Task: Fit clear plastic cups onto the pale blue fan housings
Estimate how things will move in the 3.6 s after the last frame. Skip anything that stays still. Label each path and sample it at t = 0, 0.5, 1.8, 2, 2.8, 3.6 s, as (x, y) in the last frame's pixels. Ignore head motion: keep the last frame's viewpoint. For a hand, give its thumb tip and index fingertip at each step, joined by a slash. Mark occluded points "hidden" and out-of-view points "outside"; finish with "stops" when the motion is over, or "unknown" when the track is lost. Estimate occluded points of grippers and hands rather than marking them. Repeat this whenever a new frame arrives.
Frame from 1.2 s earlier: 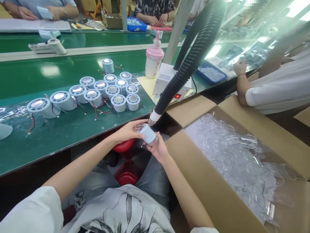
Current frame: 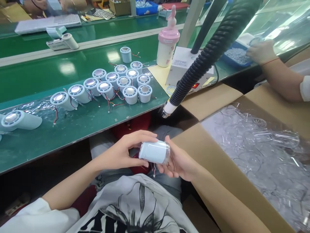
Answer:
pale blue fan housing: (153, 151) (150, 156) (91, 51) stops
clear plastic cup: (158, 153) (155, 156) (94, 56) stops
pale blue fan housing: (130, 95) (130, 95) (130, 95) (129, 96) (134, 158) (144, 147)
left hand: (147, 167)/(158, 142) (144, 175)/(153, 137) (120, 74)/(109, 80) (138, 98)/(126, 99) (141, 150)/(144, 148) (145, 159)/(148, 136)
right hand: (164, 135)/(155, 161) (157, 170)/(157, 145) unknown

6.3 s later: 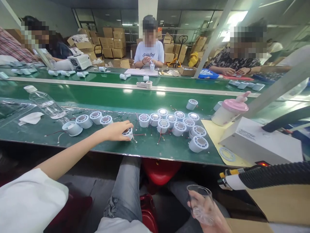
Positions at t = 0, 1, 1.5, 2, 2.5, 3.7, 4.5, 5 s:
clear plastic cup: hidden (196, 205) (196, 210) (199, 205) (218, 185) (214, 226) (214, 229) (213, 229)
pale blue fan housing: (127, 133) (184, 203) (188, 203) (194, 201) (214, 181) (210, 221) (208, 223) (207, 222)
left hand: (132, 139)/(134, 132) (187, 202)/(188, 201) (183, 222)/(192, 193) (188, 216)/(193, 188) (212, 187)/(212, 173) outside/(208, 202) outside/(212, 207) outside/(210, 209)

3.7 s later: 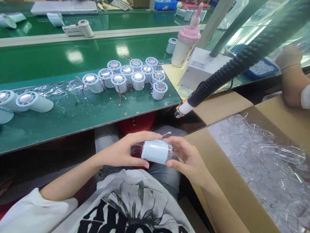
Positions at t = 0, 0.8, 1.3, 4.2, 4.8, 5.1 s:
clear plastic cup: (160, 152) (161, 154) (161, 154) (110, 48) stops
pale blue fan housing: (155, 151) (155, 153) (156, 152) (109, 44) stops
pale blue fan housing: (92, 82) (92, 82) (92, 82) hidden (140, 154) (144, 144)
clear plastic cup: hidden hidden hidden (150, 149) (155, 140) (159, 145)
right hand: (167, 162)/(165, 143) (168, 140)/(162, 147) (165, 139)/(156, 159) (148, 159)/(140, 142) (153, 148)/(146, 137) (153, 154)/(156, 153)

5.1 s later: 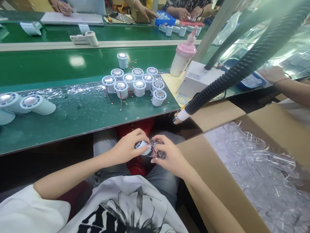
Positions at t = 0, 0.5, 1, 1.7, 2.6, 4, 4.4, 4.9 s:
pale blue fan housing: (144, 148) (148, 151) (152, 151) (158, 141) (155, 147) (154, 157) (154, 156) (137, 139)
clear plastic cup: (158, 150) (154, 152) (156, 152) (162, 143) (162, 149) (161, 158) (161, 157) (164, 142)
left hand: (148, 147)/(150, 145) (148, 164)/(155, 143) (150, 157)/(156, 139) (156, 150)/(160, 127) (154, 159)/(163, 137) (147, 172)/(162, 142) (147, 172)/(162, 142) (135, 151)/(137, 130)
right hand: (153, 159)/(155, 158) (160, 146)/(159, 154) (159, 163)/(158, 149) (163, 155)/(168, 141) (164, 160)/(166, 145) (170, 147)/(163, 153) (170, 144)/(163, 152) (174, 138)/(169, 141)

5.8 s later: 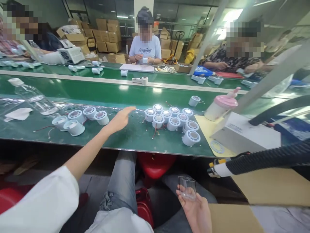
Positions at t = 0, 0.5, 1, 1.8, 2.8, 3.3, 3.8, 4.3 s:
clear plastic cup: (187, 188) (188, 198) (177, 183) (179, 193) (183, 198) (184, 201) (184, 203) (183, 204)
pale blue fan housing: (150, 115) (141, 126) (157, 188) (174, 188) (179, 195) (178, 197) (178, 198) (177, 199)
left hand: (125, 118)/(134, 111) (141, 130)/(144, 124) (169, 180)/(166, 188) (174, 208)/(182, 183) (173, 212)/(188, 183) (169, 213)/(186, 184) (169, 214)/(188, 187) (169, 214)/(188, 190)
right hand: (195, 191)/(190, 195) (197, 195)/(187, 195) (177, 191)/(169, 172) (184, 194)/(188, 206) (185, 217)/(189, 194) (189, 208)/(189, 191) (192, 192)/(186, 195) (190, 185)/(179, 208)

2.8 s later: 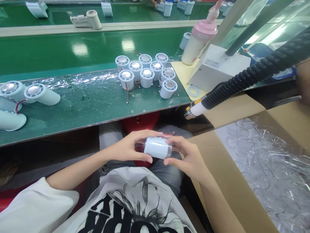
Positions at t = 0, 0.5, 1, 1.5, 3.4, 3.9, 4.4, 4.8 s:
clear plastic cup: (161, 148) (162, 150) (162, 152) (161, 153) hidden (134, 38) stops
pale blue fan housing: (156, 148) (156, 149) (156, 151) (156, 151) hidden (130, 32) stops
pale blue fan housing: (126, 79) (126, 79) (126, 79) (126, 79) (126, 79) (123, 80) (112, 85) (145, 148)
clear plastic cup: hidden hidden hidden hidden hidden hidden (212, 142) (167, 136)
left hand: (152, 163)/(164, 134) (149, 165)/(162, 137) (149, 166)/(163, 138) (149, 166)/(163, 141) unknown
right hand: (164, 162)/(166, 143) (166, 155)/(165, 141) (168, 141)/(164, 144) (166, 135)/(158, 156) (235, 136)/(239, 134) unknown

